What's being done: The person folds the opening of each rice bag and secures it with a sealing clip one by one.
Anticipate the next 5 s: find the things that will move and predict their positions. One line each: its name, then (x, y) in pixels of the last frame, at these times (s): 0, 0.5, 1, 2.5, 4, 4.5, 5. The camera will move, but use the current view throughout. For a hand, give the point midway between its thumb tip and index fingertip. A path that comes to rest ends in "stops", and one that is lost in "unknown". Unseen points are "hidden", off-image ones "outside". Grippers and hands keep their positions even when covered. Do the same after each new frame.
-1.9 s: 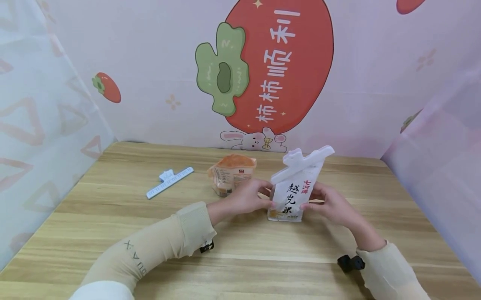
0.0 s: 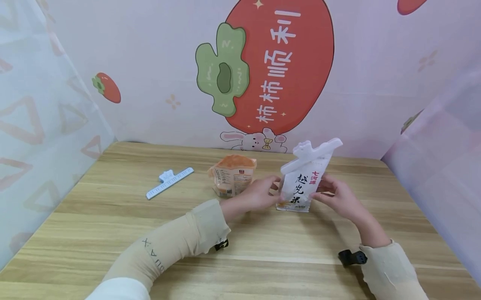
left hand: (284, 190) (279, 207) (250, 200) (213, 169) (222, 180) (221, 182) (220, 191)
right hand: (312, 187) (326, 179) (327, 180) (265, 172) (243, 182) (243, 184) (244, 191)

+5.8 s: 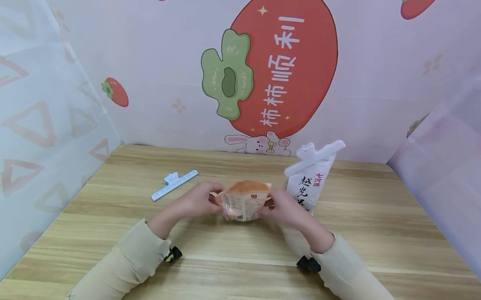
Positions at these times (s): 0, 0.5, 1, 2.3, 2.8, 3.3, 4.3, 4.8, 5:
orange rice bag: (243, 201) (247, 209) (249, 219) (256, 228) stops
left hand: (228, 206) (231, 214) (233, 224) (239, 235) (239, 234) (238, 236) (242, 216) stops
right hand: (254, 206) (257, 215) (260, 225) (267, 236) (265, 210) (243, 206) (246, 213) stops

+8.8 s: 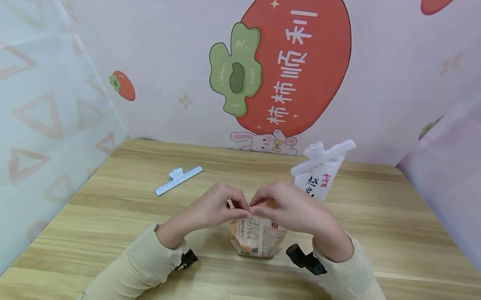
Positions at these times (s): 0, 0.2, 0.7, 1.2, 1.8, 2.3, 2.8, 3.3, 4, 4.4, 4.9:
left hand: (251, 218) (249, 219) (244, 220) (240, 221) (238, 219) (235, 219) (234, 220) (235, 220) (214, 202) (191, 176) (183, 163)
right hand: (252, 213) (252, 212) (253, 209) (254, 208) (256, 205) (256, 205) (260, 206) (260, 206) (259, 207) stops

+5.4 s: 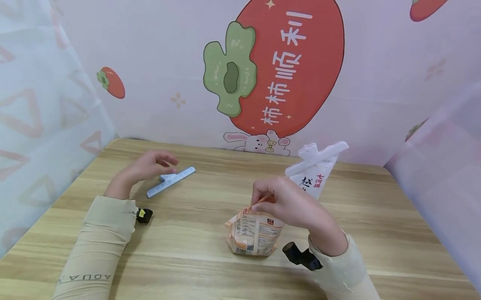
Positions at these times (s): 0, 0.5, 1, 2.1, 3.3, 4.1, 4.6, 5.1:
blue sealing clip: (171, 182) (172, 182) (173, 184) (177, 188) (193, 188) (210, 206) (215, 214) (218, 226)
left hand: (176, 168) (174, 171) (173, 172) (179, 179) (190, 183) (201, 203) (207, 211) (210, 220)

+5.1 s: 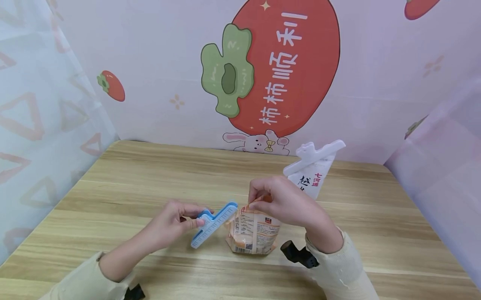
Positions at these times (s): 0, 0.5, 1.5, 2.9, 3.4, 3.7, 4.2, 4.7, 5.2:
blue sealing clip: (213, 224) (217, 227) (224, 226) (231, 226) (232, 224) (233, 223) (233, 221) (235, 222) (238, 221)
left hand: (209, 219) (214, 223) (219, 220) (226, 219) (227, 216) (227, 216) (229, 215) stops
right hand: (249, 211) (248, 211) (248, 210) (256, 209) (257, 208) (258, 206) (259, 205) (270, 205) (269, 205)

